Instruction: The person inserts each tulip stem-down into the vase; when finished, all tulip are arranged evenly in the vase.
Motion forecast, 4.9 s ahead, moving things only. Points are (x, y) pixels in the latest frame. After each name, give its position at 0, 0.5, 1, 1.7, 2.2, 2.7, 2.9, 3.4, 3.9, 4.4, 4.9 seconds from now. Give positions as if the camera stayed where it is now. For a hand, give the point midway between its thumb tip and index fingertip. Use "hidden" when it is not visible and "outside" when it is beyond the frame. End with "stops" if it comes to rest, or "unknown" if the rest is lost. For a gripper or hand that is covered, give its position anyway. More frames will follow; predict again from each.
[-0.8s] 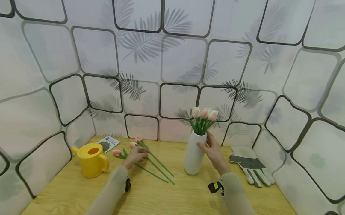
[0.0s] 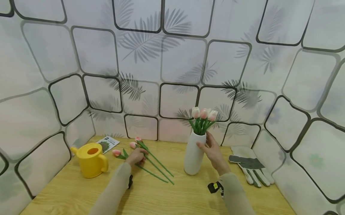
pale pink tulip: (149, 161) (150, 162) (148, 152) (148, 140) (149, 132) (152, 125) (152, 122) (156, 116) (162, 111) (173, 107) (183, 113)
left hand: (145, 156) (147, 155) (145, 146) (146, 133) (149, 127) (150, 119) (150, 116) (154, 110) (163, 107) (174, 106) (184, 111)

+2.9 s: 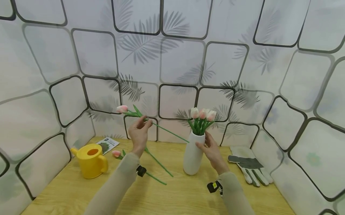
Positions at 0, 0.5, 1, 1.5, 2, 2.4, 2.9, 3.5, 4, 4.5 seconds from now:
pale pink tulip: (151, 122) (155, 116) (161, 112) (172, 108) (182, 113) (187, 116) (193, 123) (202, 130) stops
left hand: (150, 117) (153, 111) (162, 107) (173, 107) (183, 111) (187, 114) (194, 121) (202, 128) (202, 130) (204, 131)

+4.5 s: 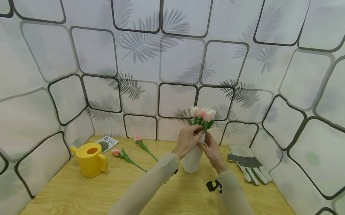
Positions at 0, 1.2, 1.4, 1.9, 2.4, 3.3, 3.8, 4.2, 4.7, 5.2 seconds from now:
pink and white tulip: (153, 155) (153, 155) (153, 155) (153, 155) (153, 155) (153, 155) (151, 154) (152, 153) (155, 150) (157, 140)
left hand: (204, 130) (193, 130) (185, 132) (168, 136) (159, 143) (148, 151) (147, 150) (148, 150) (149, 146) (150, 138)

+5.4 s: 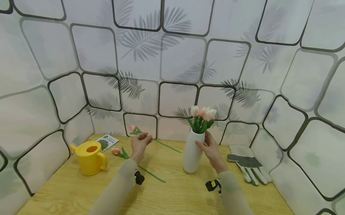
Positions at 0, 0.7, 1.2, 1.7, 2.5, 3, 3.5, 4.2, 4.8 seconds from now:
pink and white tulip: (154, 139) (154, 131) (156, 122) (158, 115) (164, 113) (169, 107) (180, 107) (194, 121) (202, 129)
left hand: (150, 134) (150, 125) (153, 117) (156, 110) (163, 109) (172, 105) (183, 108) (193, 121) (201, 130)

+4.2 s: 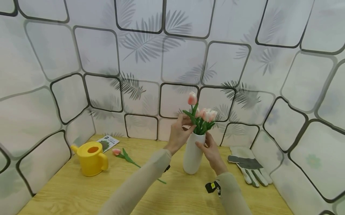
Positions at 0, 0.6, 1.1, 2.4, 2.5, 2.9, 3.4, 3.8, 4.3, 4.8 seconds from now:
pink and white tulip: (195, 122) (203, 130) (204, 131) (201, 131) stops
left hand: (194, 122) (202, 131) (204, 131) (197, 131) (195, 131) (182, 136) (165, 145) (153, 150) (142, 156) (134, 161)

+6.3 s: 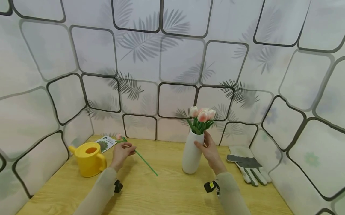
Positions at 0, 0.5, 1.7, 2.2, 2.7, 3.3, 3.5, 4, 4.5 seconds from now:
pink tulip: (136, 152) (136, 143) (153, 117) (157, 114) (159, 110) (169, 106) (171, 106) (178, 105) (184, 110)
left hand: (135, 145) (134, 137) (151, 112) (156, 108) (162, 105) (173, 104) (176, 106) (181, 104) (187, 110)

